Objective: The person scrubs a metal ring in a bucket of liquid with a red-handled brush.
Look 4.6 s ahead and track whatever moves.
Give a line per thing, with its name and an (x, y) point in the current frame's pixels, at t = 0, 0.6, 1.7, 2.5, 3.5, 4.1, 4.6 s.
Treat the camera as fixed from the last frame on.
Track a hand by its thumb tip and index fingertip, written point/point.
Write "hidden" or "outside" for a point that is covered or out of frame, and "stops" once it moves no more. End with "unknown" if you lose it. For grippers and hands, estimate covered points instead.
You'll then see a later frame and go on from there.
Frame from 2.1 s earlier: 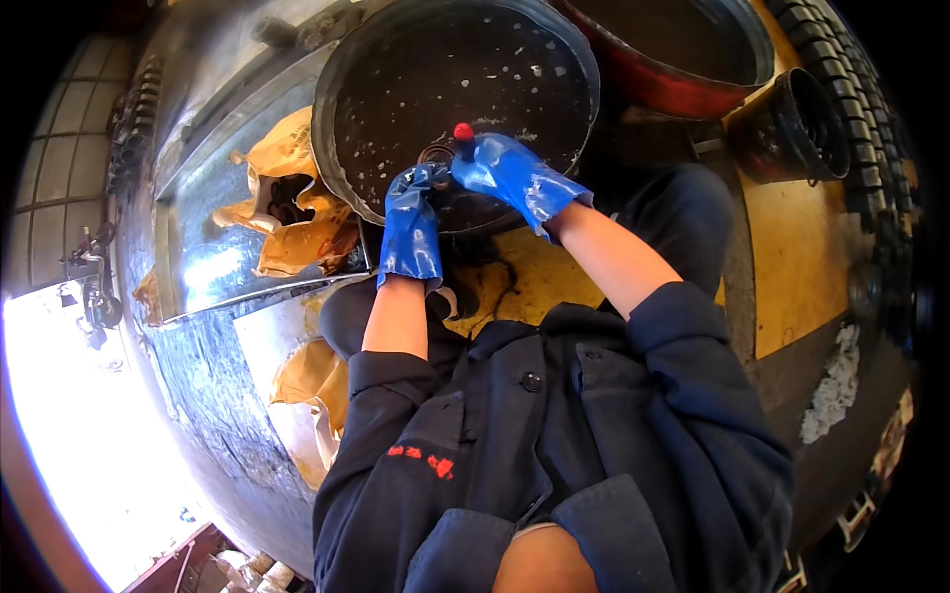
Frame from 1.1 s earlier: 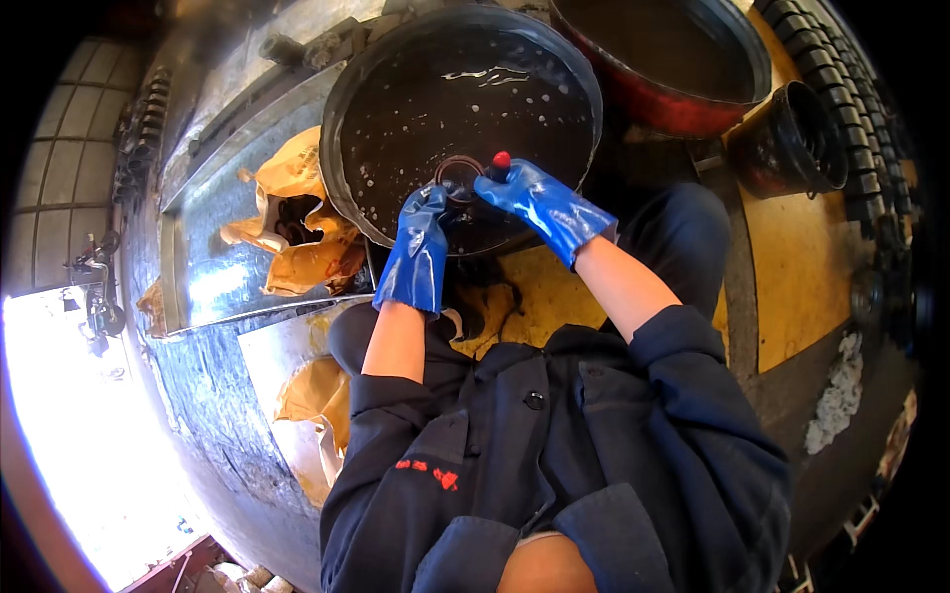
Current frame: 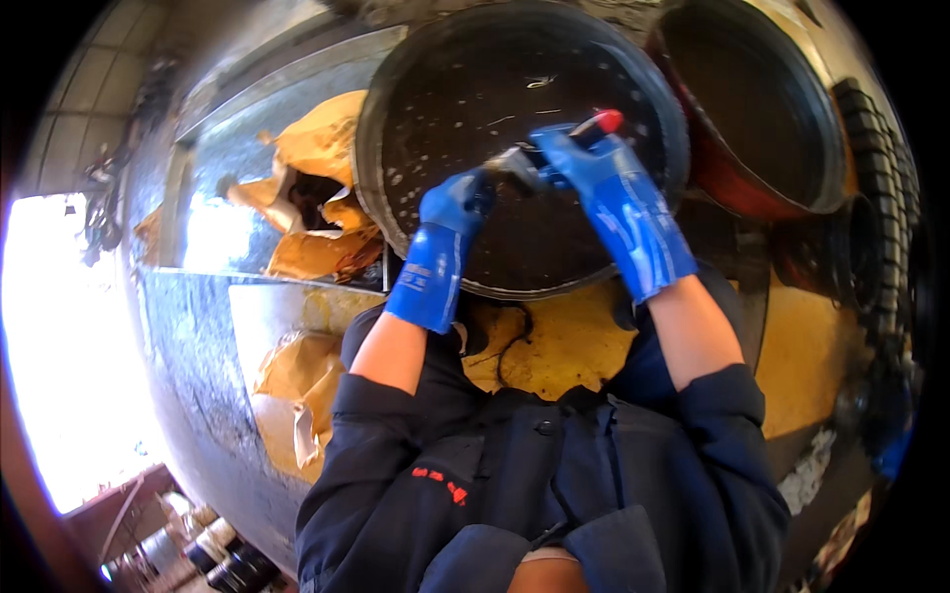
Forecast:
red-tipped paintbrush: (552, 150) (584, 130) (638, 118) (542, 148) (557, 178) (540, 158) (527, 188)
dark metal ring: hidden hidden hidden (502, 202) (487, 169) (496, 179) (489, 176)
left hand: (486, 188)/(487, 175) (263, 183)/(253, 184) (501, 231)/(490, 208) (488, 190)/(490, 185) (469, 171)/(469, 163) (491, 186)/(497, 184) (470, 171)/(481, 168)
right hand: (540, 135)/(539, 139) (578, 112)/(578, 132) (632, 128)/(621, 138) (531, 162)/(530, 168) (553, 176)/(548, 190) (531, 156)/(526, 176) (518, 205)/(519, 209)

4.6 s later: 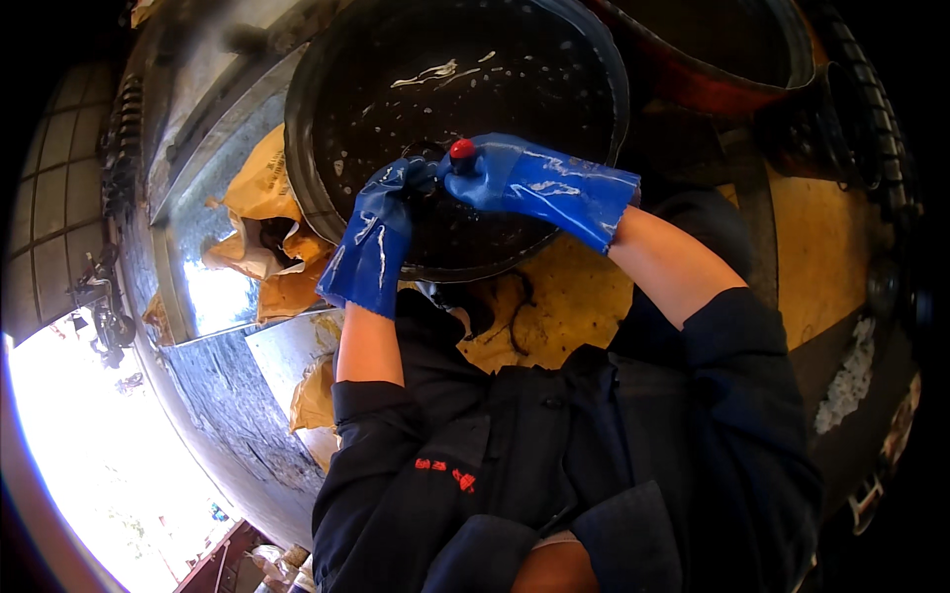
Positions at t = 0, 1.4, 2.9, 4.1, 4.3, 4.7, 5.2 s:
red-tipped paintbrush: (459, 162) (494, 105) (519, 72) (510, 56) (508, 66) (499, 129) (442, 169)
dark metal ring: (425, 160) (427, 149) (404, 161) hidden hidden hidden hidden
left hand: (402, 163)/(414, 155) (414, 160)/(415, 150) (422, 175)/(403, 147) (450, 225)/(456, 211) (443, 225)/(446, 215) (418, 203)/(410, 200) (424, 197)/(428, 194)
right hand: (453, 182)/(459, 185) (488, 108)/(492, 134) (498, 74)/(512, 93) (507, 77)/(500, 94) (501, 100)/(500, 100) (513, 163)/(516, 153) (448, 179)/(444, 176)

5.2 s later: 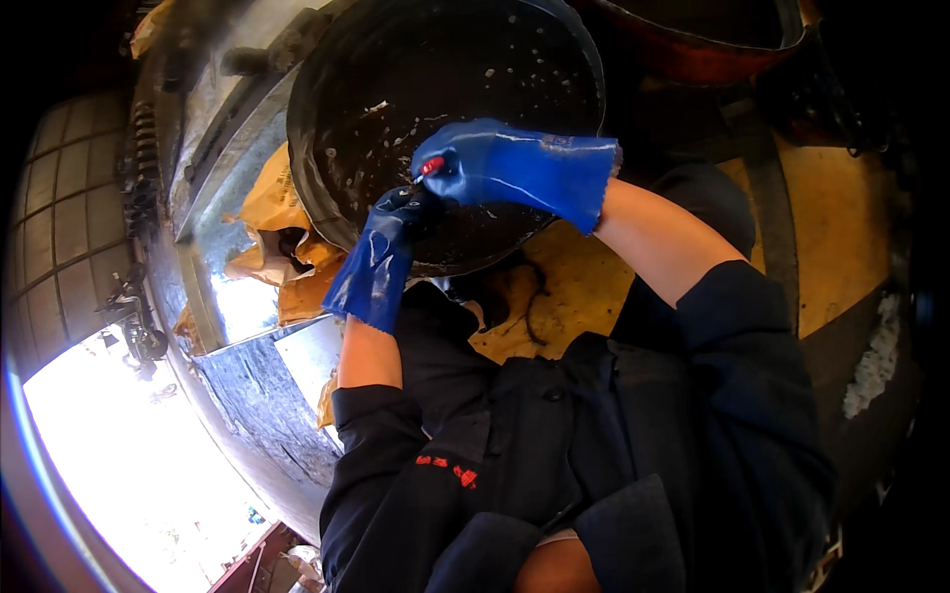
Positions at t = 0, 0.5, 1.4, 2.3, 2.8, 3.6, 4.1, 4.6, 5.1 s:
red-tipped paintbrush: (430, 169) (444, 134) (466, 154) (464, 116) (489, 123) (485, 95) (495, 92) (475, 74) (464, 59)
copper-colored metal ring: (426, 203) (433, 176) (445, 166) (424, 153) (412, 152) (424, 141) (284, 220) hidden hidden
left hand: (422, 196)/(427, 193) (416, 184)/(418, 180) (443, 166)/(435, 142) (418, 163)/(420, 157) (404, 160)/(403, 153) (422, 172)/(428, 155) (286, 221)/(286, 223) (435, 183)/(412, 159) (475, 217)/(468, 203)
right hand: (436, 178)/(434, 175) (436, 149)/(444, 151) (484, 163)/(484, 151) (454, 126)/(463, 131) (474, 133)/(486, 140) (469, 104)/(486, 115) (478, 102)/(495, 114) (452, 80)/(473, 97) (456, 79)/(463, 86)

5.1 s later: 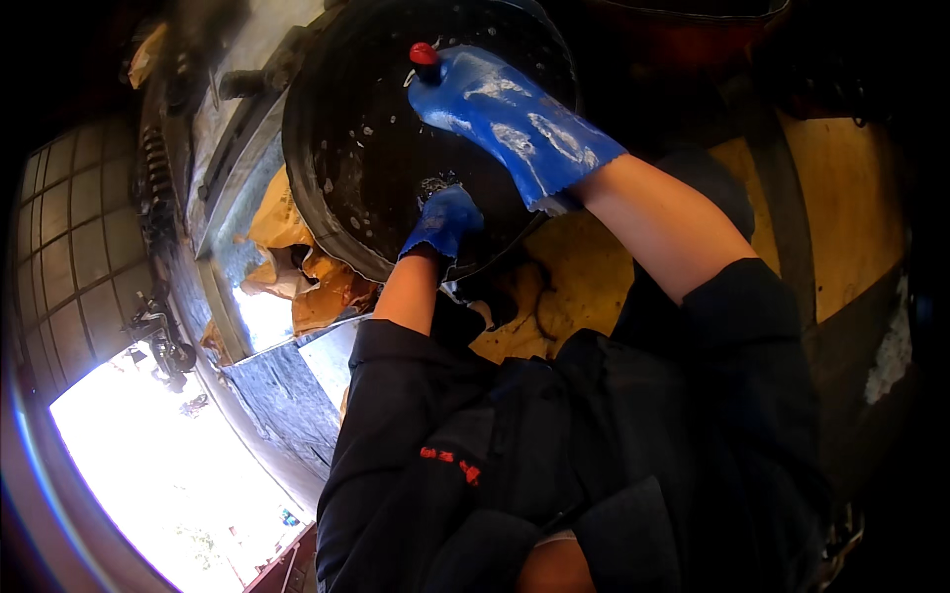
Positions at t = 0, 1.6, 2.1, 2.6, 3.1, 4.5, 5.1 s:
red-tipped paintbrush: (427, 71) (417, 138) (451, 124) (454, 166) (412, 151) (440, 113) (442, 91)
copper-colored metal ring: hidden (417, 182) (407, 154) (414, 172) (400, 170) (303, 217) hidden
left hand: (475, 218)/(468, 205) (404, 184)/(409, 178) (382, 171)/(384, 159) (396, 176)/(411, 172) (402, 177)/(407, 170) (323, 237)/(312, 232) (446, 194)/(420, 165)
right hand: (420, 92)/(432, 96) (405, 149)/(426, 159) (433, 139)/(458, 147) (455, 178)/(453, 166) (406, 154)/(403, 145) (413, 124)/(438, 139) (423, 101)/(443, 115)

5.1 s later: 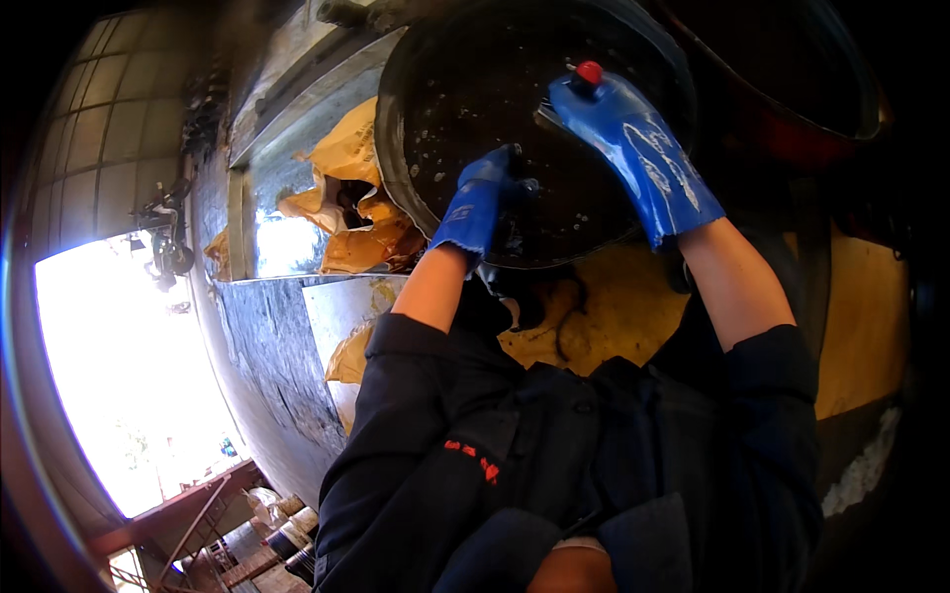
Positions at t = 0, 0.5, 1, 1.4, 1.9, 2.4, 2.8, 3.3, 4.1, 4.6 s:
red-tipped paintbrush: (576, 92) (575, 77) (586, 73) (586, 101) (526, 125) (554, 128) (554, 153) (543, 116) (524, 141) (547, 146)
black ring: hidden hidden hidden hidden (496, 178) (500, 130) (515, 161) (492, 142) (495, 146) (479, 134)
left hand: (525, 188)/(507, 152) (544, 226)/(540, 218) (528, 218)/(527, 210) (516, 211)/(511, 214) (483, 174)/(486, 168) (478, 142)/(485, 135) (490, 142)/(513, 152) (473, 146)/(483, 143) (495, 150)/(497, 151) (480, 148)/(474, 136)
right hand: (557, 94)/(567, 114) (567, 89)/(569, 103) (567, 92)/(571, 99) (574, 122)/(576, 122) (507, 129)/(522, 147) (535, 136)/(552, 150) (555, 171)/(547, 151) (531, 126)/(524, 113) (521, 144)/(507, 133) (560, 131)/(564, 149)

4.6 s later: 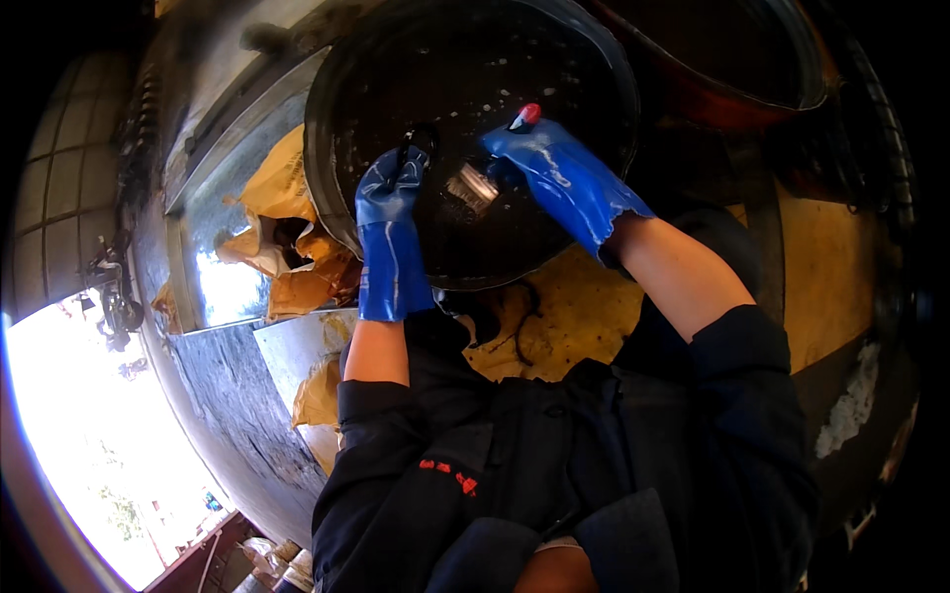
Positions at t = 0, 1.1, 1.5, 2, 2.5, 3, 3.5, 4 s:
red-tipped paintbrush: (496, 156) (552, 60) (573, 41) (571, 45) (547, 71) (483, 122) (478, 136) (500, 129)
copper-colored metal ring: hidden hidden hidden hidden (499, 191) (458, 193) (445, 177) (423, 153)
left hand: (422, 162)/(414, 149) (535, 160)/(493, 131) (575, 170)/(555, 152) (560, 202)/(549, 180) (499, 222)/(497, 200) (438, 186)/(445, 182) (428, 180)/(432, 174) (425, 169)/(416, 155)
right hand: (510, 139)/(513, 156) (554, 42)/(555, 57) (581, 18)/(578, 32) (584, 24)/(577, 37) (540, 63)/(536, 75) (468, 141)/(473, 153) (468, 152)/(467, 144) (495, 141)/(503, 165)

